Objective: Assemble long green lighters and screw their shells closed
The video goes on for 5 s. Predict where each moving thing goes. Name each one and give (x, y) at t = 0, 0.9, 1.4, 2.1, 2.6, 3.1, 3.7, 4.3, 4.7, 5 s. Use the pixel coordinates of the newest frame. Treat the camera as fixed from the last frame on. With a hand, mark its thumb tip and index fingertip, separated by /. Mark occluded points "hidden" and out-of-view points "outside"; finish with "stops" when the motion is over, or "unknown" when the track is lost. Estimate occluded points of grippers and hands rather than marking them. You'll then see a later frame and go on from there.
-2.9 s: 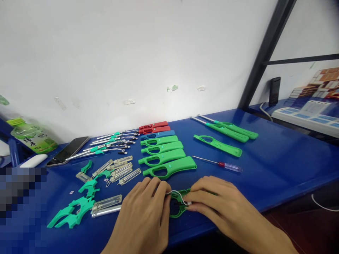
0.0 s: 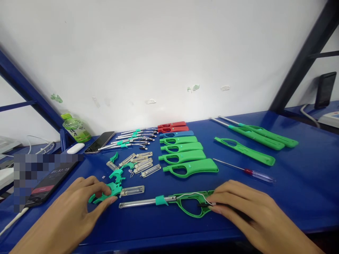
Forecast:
open green lighter body with metal nozzle: (192, 202) (192, 202) (195, 200) (195, 200) (196, 201) (197, 200) stops
teal plastic trigger: (110, 190) (150, 197) (184, 203) (194, 202) (197, 202) (198, 202) (199, 202) (201, 202) (199, 198) (199, 196)
right hand: (215, 207)/(206, 207) (214, 205)/(205, 204) (214, 204)/(207, 204) (213, 204)/(206, 205) (213, 204)/(209, 208) (211, 204)/(216, 208) (213, 199)/(221, 208) (215, 201)/(223, 211) (214, 203)/(218, 210) (214, 203)/(219, 209)

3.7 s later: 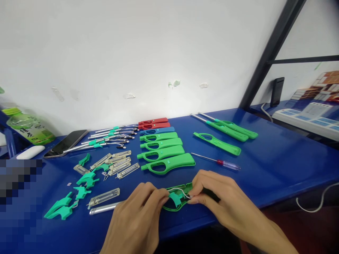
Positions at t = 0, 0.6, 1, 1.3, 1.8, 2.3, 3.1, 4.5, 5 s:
clear plastic fuel tank: (104, 197) (104, 197) (104, 197) (104, 197) (104, 197) (104, 197) (104, 197) (104, 197) (107, 190)
left hand: (159, 196)/(168, 197) (160, 194)/(169, 196) (153, 195)/(170, 189) (152, 193)/(170, 186) (154, 191)/(173, 188) (158, 201)/(173, 189) (145, 198)/(154, 195) (93, 187)/(98, 185) (103, 192)/(106, 189)
right hand: (188, 193)/(194, 201) (190, 195)/(196, 203) (189, 197)/(193, 203) (190, 197)/(193, 202) (189, 195)/(192, 203) (190, 200)/(192, 208) (189, 202)/(191, 207) (191, 195)/(186, 188) (194, 194)/(189, 188)

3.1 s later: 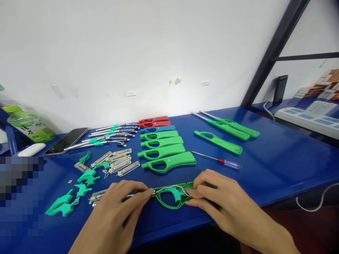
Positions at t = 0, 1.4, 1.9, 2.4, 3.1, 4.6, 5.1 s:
clear plastic fuel tank: (99, 196) (99, 196) (108, 188) (177, 215) (191, 185) stops
left hand: (146, 196)/(154, 193) (93, 185)/(98, 182) (103, 189)/(106, 187) unknown
right hand: (190, 200)/(192, 205) (191, 193)/(186, 186) (194, 193)/(189, 187) (182, 214)/(178, 206) (195, 189)/(188, 186) stops

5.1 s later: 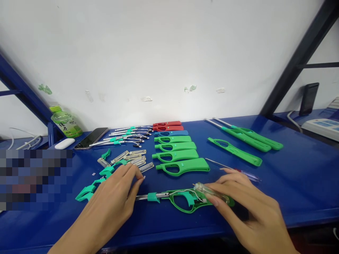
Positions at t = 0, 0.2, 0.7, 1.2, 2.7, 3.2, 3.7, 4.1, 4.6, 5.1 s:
open green lighter body with metal nozzle: (183, 199) (183, 199) (183, 199) (183, 199) (183, 199) (183, 199) (183, 199) (190, 197) (187, 198) (186, 198)
clear plastic fuel tank: (208, 191) (208, 191) (208, 192) (206, 205) (207, 219) (206, 222) (217, 217) (230, 173) (220, 194) (220, 214)
tiny white connector tube: (144, 177) (144, 177) (142, 172) (178, 202) hidden (196, 231) hidden hidden hidden hidden
left hand: (141, 179)/(140, 183) (142, 179)/(141, 183) (139, 175)/(141, 177) (175, 198)/(179, 205) unknown
right hand: (211, 194)/(206, 191) (211, 194)/(206, 191) (209, 195)/(205, 191) (212, 206)/(198, 200) (215, 210)/(205, 217) (213, 211)/(208, 222) (233, 216)/(217, 217) (237, 174)/(231, 184) (207, 189)/(209, 194) (205, 186)/(202, 201)

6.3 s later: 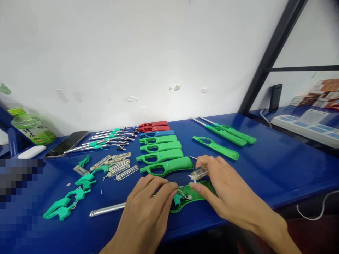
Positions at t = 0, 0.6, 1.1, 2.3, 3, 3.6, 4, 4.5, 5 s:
open green lighter body with metal nozzle: (176, 197) (176, 197) (176, 198) (178, 199) (179, 200) (180, 201) stops
clear plastic fuel tank: (200, 174) (192, 187) (192, 187) (190, 191) (190, 191) (190, 191) (191, 189) (191, 191) (192, 191)
left hand: (171, 188)/(180, 189) (171, 189)/(179, 191) (171, 191)/(180, 193) (173, 193)/(182, 200) (174, 192)/(183, 197) (175, 193)/(186, 198) (175, 193)/(184, 197) (180, 195)/(186, 199) (180, 195)/(186, 199)
right hand: (192, 182)/(194, 169) (195, 180)/(196, 192) (193, 182)/(194, 191) (192, 189)/(189, 192) (192, 186)/(191, 193) (192, 189)/(190, 193) (192, 183)/(190, 189) (194, 182)/(193, 192) (194, 181)/(193, 191)

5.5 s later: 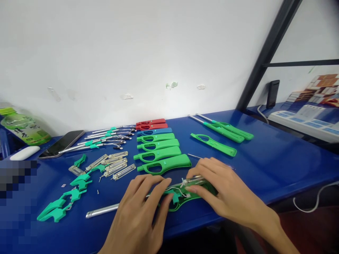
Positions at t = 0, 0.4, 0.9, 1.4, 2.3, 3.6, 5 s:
clear plastic fuel tank: (194, 181) (194, 182) (192, 186) (192, 187) (193, 189) (193, 191) (197, 187)
left hand: (165, 193)/(173, 180) (161, 196)/(171, 188) (159, 200)/(171, 188) (161, 199)/(171, 187) (170, 206)/(178, 185) (169, 207)/(178, 190) (172, 207)/(169, 184)
right hand: (188, 185)/(188, 183) (191, 185)/(186, 182) (191, 188)/(185, 185) (193, 187)/(183, 185) (196, 191)/(182, 179) (195, 199)/(183, 189) (222, 157)/(223, 140)

